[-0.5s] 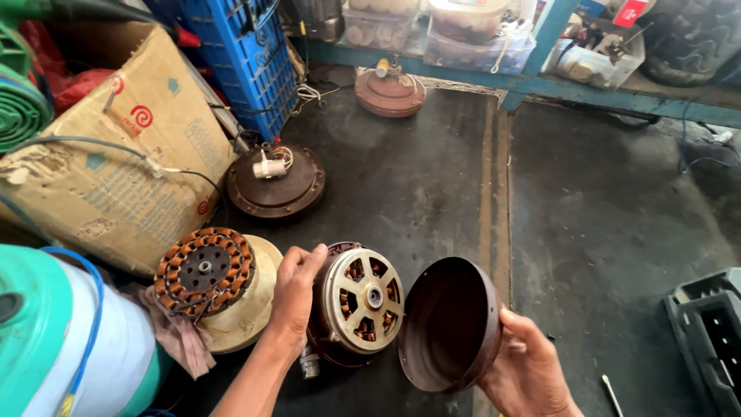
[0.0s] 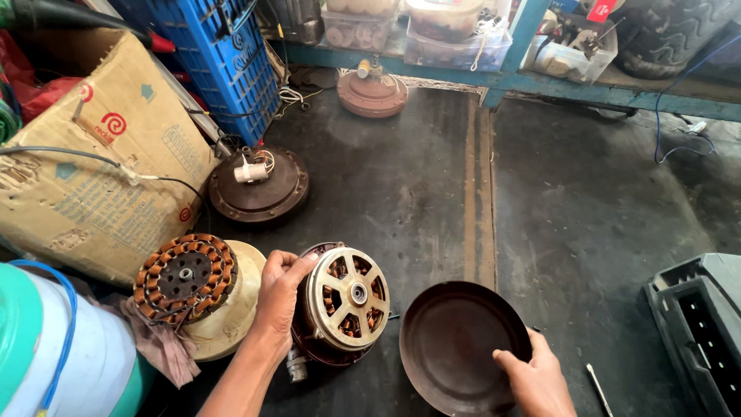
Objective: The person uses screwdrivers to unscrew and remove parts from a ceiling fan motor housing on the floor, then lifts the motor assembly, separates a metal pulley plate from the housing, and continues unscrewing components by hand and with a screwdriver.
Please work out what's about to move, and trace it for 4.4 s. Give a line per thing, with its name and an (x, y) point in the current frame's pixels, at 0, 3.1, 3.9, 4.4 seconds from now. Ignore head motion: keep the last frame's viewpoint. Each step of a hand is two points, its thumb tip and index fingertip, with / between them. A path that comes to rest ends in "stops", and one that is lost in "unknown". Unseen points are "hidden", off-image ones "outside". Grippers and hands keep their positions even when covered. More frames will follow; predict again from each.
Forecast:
fan motor assembly with shaft: (343, 299) hidden (355, 333) (367, 330)
brown bowl-shaped motor cover: (463, 347) hidden (459, 330) (447, 339)

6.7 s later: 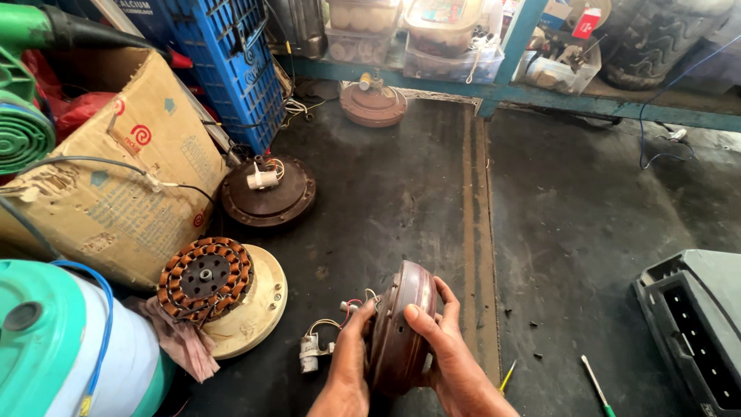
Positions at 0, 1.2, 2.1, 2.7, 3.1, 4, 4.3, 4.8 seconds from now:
fan motor assembly with shaft: (382, 328) (387, 333) (385, 346) (384, 346) (384, 345) (395, 340) (415, 332) (432, 333)
brown bowl-shaped motor cover: (410, 328) (431, 354) (416, 349) (410, 351) (410, 351) (420, 359) (437, 353) (447, 349)
left hand: (367, 306)/(389, 304) (365, 314)/(384, 321) (369, 312)/(397, 316) (372, 312)/(400, 313) (370, 312)/(401, 310) (397, 310)/(407, 340) (448, 387)/(409, 317) (460, 387)/(430, 314)
right hand: (413, 297)/(439, 283) (437, 347)/(445, 293) (433, 325)/(425, 289) (431, 326)/(422, 292) (435, 331)/(421, 295) (451, 315)/(443, 313) (458, 318)/(426, 318) (468, 320)/(468, 301)

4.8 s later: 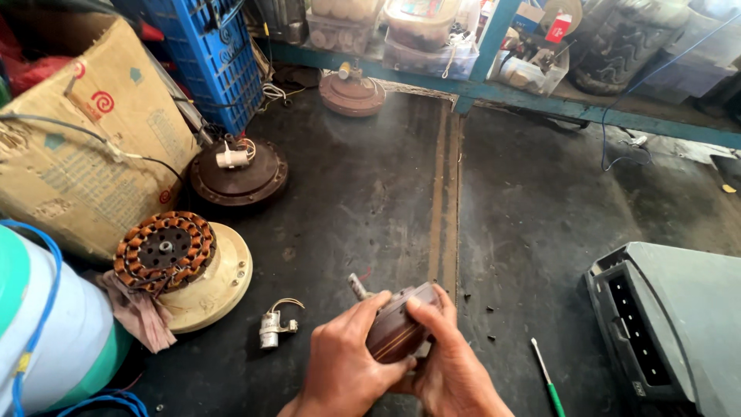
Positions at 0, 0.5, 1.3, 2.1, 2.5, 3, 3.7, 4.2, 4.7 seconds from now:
fan motor assembly with shaft: (388, 310) (387, 287) (389, 290) (392, 297) (394, 297) (390, 289) (395, 296) stops
brown bowl-shaped motor cover: (402, 326) (404, 302) (404, 306) (404, 317) (406, 313) (404, 304) (405, 312) stops
small dark screw: (491, 338) (493, 338) (413, 296) (401, 297) (424, 296) (417, 298) stops
left hand: (410, 360)/(387, 292) (411, 338)/(389, 275) (409, 339)/(390, 275) (410, 342)/(401, 281) (410, 347)/(400, 282) (409, 341)/(391, 275) (411, 346)/(399, 280) stops
right hand: (422, 298)/(427, 283) (496, 340)/(499, 333) (417, 304)/(419, 287) (411, 304)/(411, 290) (426, 307)/(423, 291) stops

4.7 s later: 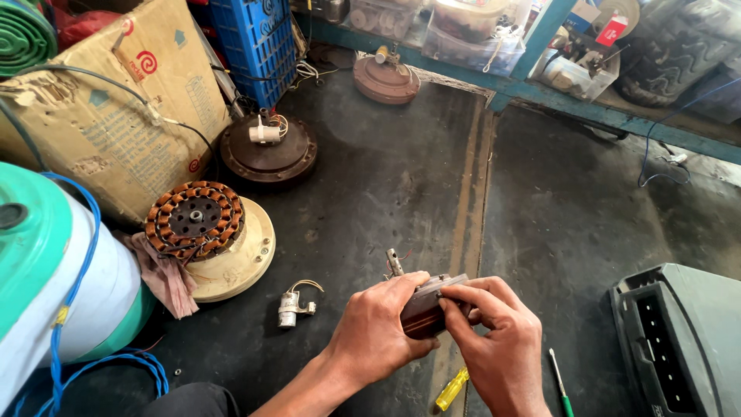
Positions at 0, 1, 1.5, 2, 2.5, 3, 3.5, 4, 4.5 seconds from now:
fan motor assembly with shaft: (421, 288) (418, 288) (420, 287) (419, 287) (418, 281) (431, 301) stops
brown bowl-shaped motor cover: (430, 308) (424, 308) (427, 307) (429, 305) (432, 300) (445, 318) (447, 317) (450, 320) (449, 322)
yellow screwdriver: (454, 387) (454, 387) (454, 387) (454, 387) (455, 384) (507, 338) (518, 352) (507, 341) (499, 337)
small dark screw: (440, 294) (437, 290) (437, 289) (438, 290) (431, 287) (448, 311) (450, 307) (456, 310) (458, 311)
left hand: (432, 342)/(426, 275) (435, 338)/(427, 274) (434, 339)/(426, 274) (437, 336)/(422, 272) (432, 336)/(418, 267) (439, 353)/(441, 288) (441, 351)/(443, 286) (442, 352)/(448, 289) (444, 352)/(449, 289)
right hand: (445, 304)/(447, 287) (440, 306)/(441, 278) (438, 296)/(444, 284) (431, 305)/(447, 275) (436, 365)/(476, 342) (516, 359)/(513, 336) (528, 360)/(512, 334) (529, 359)/(498, 329) (521, 350)/(500, 326)

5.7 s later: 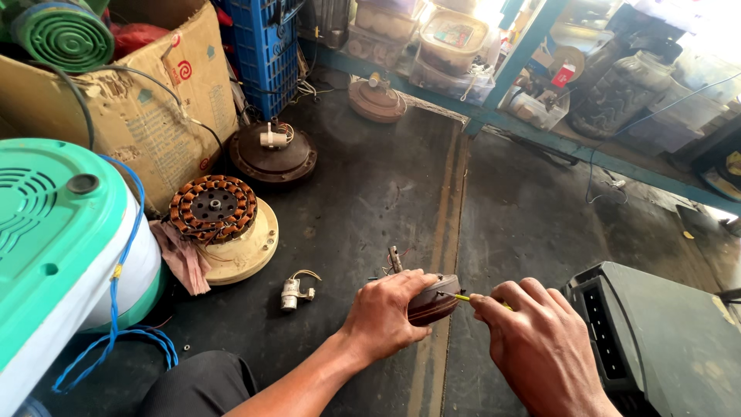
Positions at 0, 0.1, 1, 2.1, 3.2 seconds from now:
right hand: (491, 320)/(473, 301) (490, 319)/(473, 298) (489, 321)/(474, 304) (486, 312)/(486, 301) (499, 311)/(498, 302)

